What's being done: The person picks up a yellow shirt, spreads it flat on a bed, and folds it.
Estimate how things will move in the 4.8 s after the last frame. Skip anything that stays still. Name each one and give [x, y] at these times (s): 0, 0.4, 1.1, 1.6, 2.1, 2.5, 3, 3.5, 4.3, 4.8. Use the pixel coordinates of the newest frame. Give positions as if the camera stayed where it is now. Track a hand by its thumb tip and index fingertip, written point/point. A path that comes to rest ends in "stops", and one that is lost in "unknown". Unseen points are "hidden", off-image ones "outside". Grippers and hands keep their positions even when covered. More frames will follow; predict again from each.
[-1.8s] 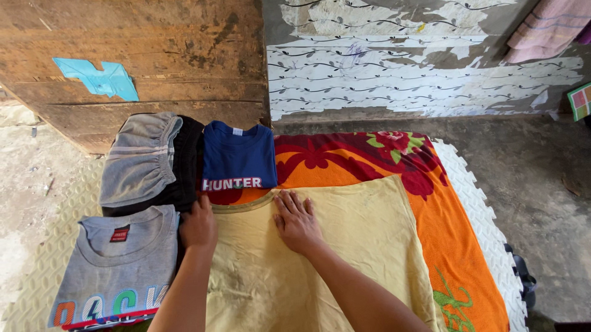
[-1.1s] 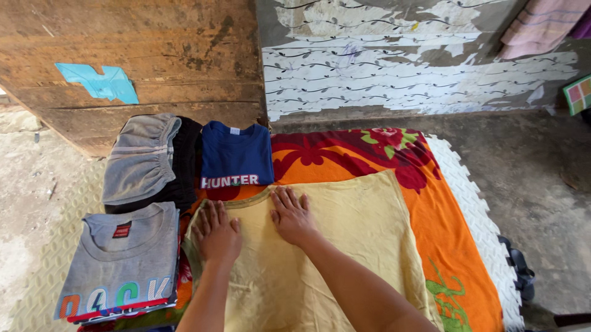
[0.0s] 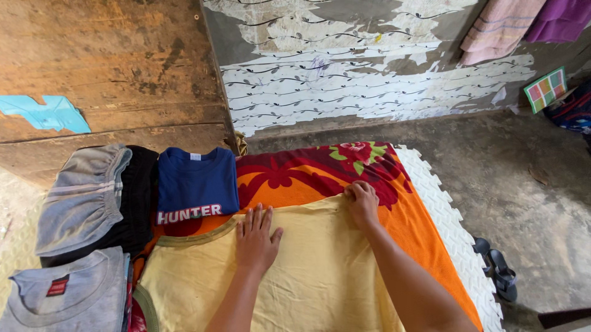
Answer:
yellow sleeveless shirt: [270, 290] [271, 290] [273, 286] [271, 287] [270, 292] [266, 303] [266, 306] [268, 305] [280, 297] [282, 302]
left hand: [282, 229]/[270, 206] [282, 230]/[273, 206] [283, 229]/[269, 205] [282, 227]/[269, 206] [252, 282]/[231, 258] [303, 330]/[292, 297] outside/[298, 302] [306, 326]/[296, 296] [267, 288]/[258, 262] [193, 284]/[168, 266]
right hand: [347, 191]/[348, 186] [355, 185]/[358, 183] [321, 201]/[317, 190] [337, 204]/[350, 187] [346, 242]/[361, 221] [371, 273]/[383, 266] [371, 285]/[379, 261] [312, 297]/[321, 267] [271, 279]/[277, 251] [357, 246]/[366, 225]

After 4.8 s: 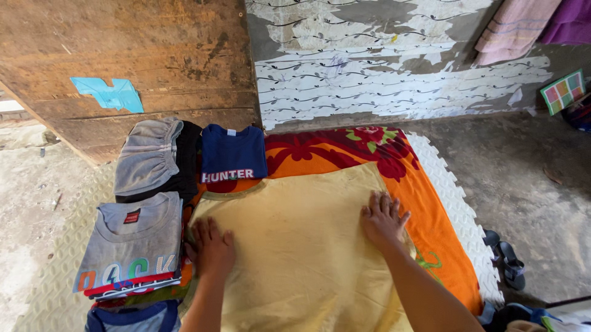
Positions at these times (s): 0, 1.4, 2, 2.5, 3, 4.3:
yellow sleeveless shirt: [300, 251] [293, 256] [295, 258] [300, 260] [295, 268] [298, 240]
left hand: [228, 231]/[209, 217] outside/[168, 331] outside outside/[217, 312] outside [198, 272]/[194, 272]
right hand: [365, 209]/[374, 194] [418, 312]/[431, 323] [427, 327]/[425, 331] [428, 321]/[447, 295] outside/[311, 303] [406, 223]/[398, 224]

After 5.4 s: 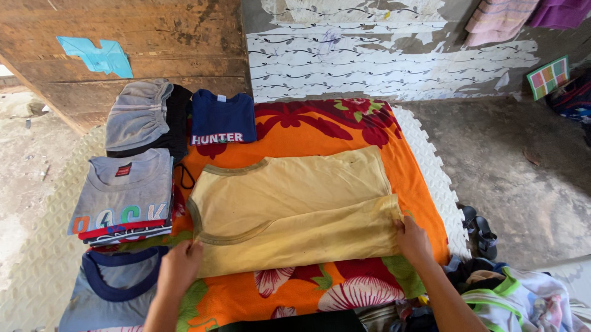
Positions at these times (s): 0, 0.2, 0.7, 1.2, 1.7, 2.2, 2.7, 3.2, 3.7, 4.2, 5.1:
left hand: [197, 242]/[191, 249] [176, 225]/[192, 246] [195, 240]/[188, 245] [192, 233]/[187, 245] [198, 246]/[188, 253] [273, 225]/[260, 225] [286, 226]/[273, 229] [283, 226]/[278, 218] [281, 222]/[274, 221] [311, 247]/[309, 223] [229, 263]/[208, 237]
right hand: [397, 221]/[403, 225] [397, 214]/[405, 227] [395, 215]/[404, 222] [393, 218]/[403, 221] [392, 221]/[402, 225] [355, 220]/[369, 204] [344, 222]/[358, 208] [364, 215]/[365, 203] [369, 204]/[370, 197] [337, 239]/[333, 219] [367, 221]/[370, 200]

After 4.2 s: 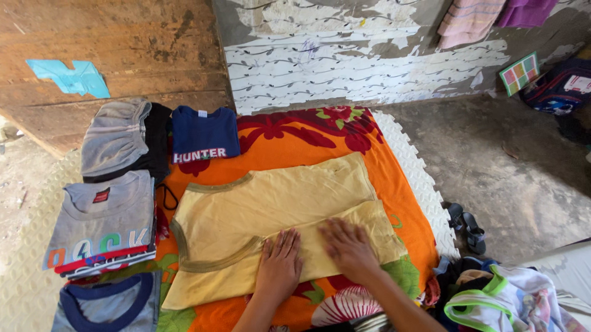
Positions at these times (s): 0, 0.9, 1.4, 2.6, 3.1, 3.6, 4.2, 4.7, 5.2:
yellow sleeveless shirt: [282, 227] [283, 229] [285, 229] [290, 230] [291, 241] [284, 245] stops
left hand: [301, 259]/[297, 234] [216, 283]/[193, 257] [217, 283]/[195, 256] [211, 200]/[208, 190] [190, 217]/[188, 210] [182, 255]/[176, 238] [184, 223]/[181, 216] [184, 224]/[175, 217] [181, 214]/[174, 214]
right hand: [327, 249]/[322, 228] [356, 228]/[358, 206] [337, 246]/[337, 224] [340, 173]/[342, 160] [377, 199]/[378, 187] [366, 238]/[368, 224] [376, 181]/[386, 194] [375, 188]/[375, 194] [377, 184]/[377, 191]

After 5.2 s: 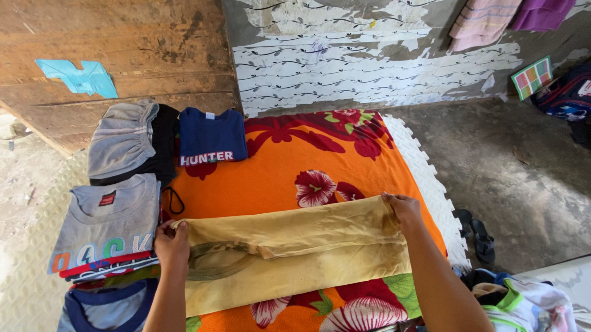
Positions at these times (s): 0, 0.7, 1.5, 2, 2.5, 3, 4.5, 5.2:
left hand: [183, 221]/[176, 220] [192, 224]/[172, 225] [226, 239]/[200, 216] [229, 239]/[206, 217] [228, 229]/[215, 208] [292, 240]/[277, 212] [221, 234]/[194, 215] [333, 243]/[320, 217]
right hand: [384, 193]/[384, 200] [376, 194]/[386, 199] [355, 217]/[359, 199] [364, 199]/[369, 196] [355, 201]/[359, 187] [359, 212]/[363, 195] [351, 213]/[366, 193] [379, 222]/[396, 226]

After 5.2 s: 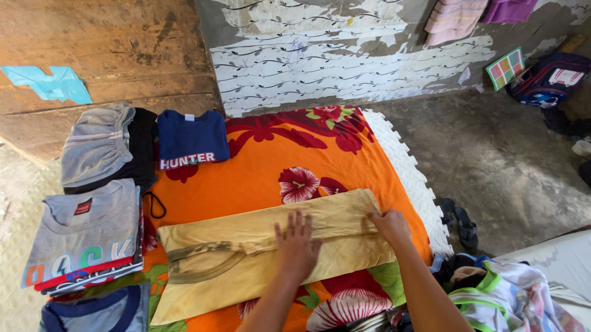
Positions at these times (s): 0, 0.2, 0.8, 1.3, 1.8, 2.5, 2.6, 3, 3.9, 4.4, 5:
yellow sleeveless shirt: [272, 252] [273, 253] [273, 253] [273, 253] [250, 256] stops
left hand: [323, 237]/[309, 213] [330, 247]/[315, 219] [330, 247]/[315, 218] [328, 244]/[325, 221] [240, 230]/[254, 233] [270, 246]/[252, 239] [270, 246]/[258, 244] [267, 243]/[263, 250] [289, 235]/[273, 208] [287, 233]/[265, 205] [277, 230]/[266, 206]
right hand: [368, 214]/[385, 219] [362, 217]/[380, 219] [364, 217]/[372, 221] [356, 205]/[348, 202] [279, 239]/[287, 210] [301, 234]/[299, 214] [299, 233]/[301, 211] [297, 218]/[302, 203] [297, 202]/[315, 206] [310, 201]/[313, 188] [292, 210]/[299, 193]

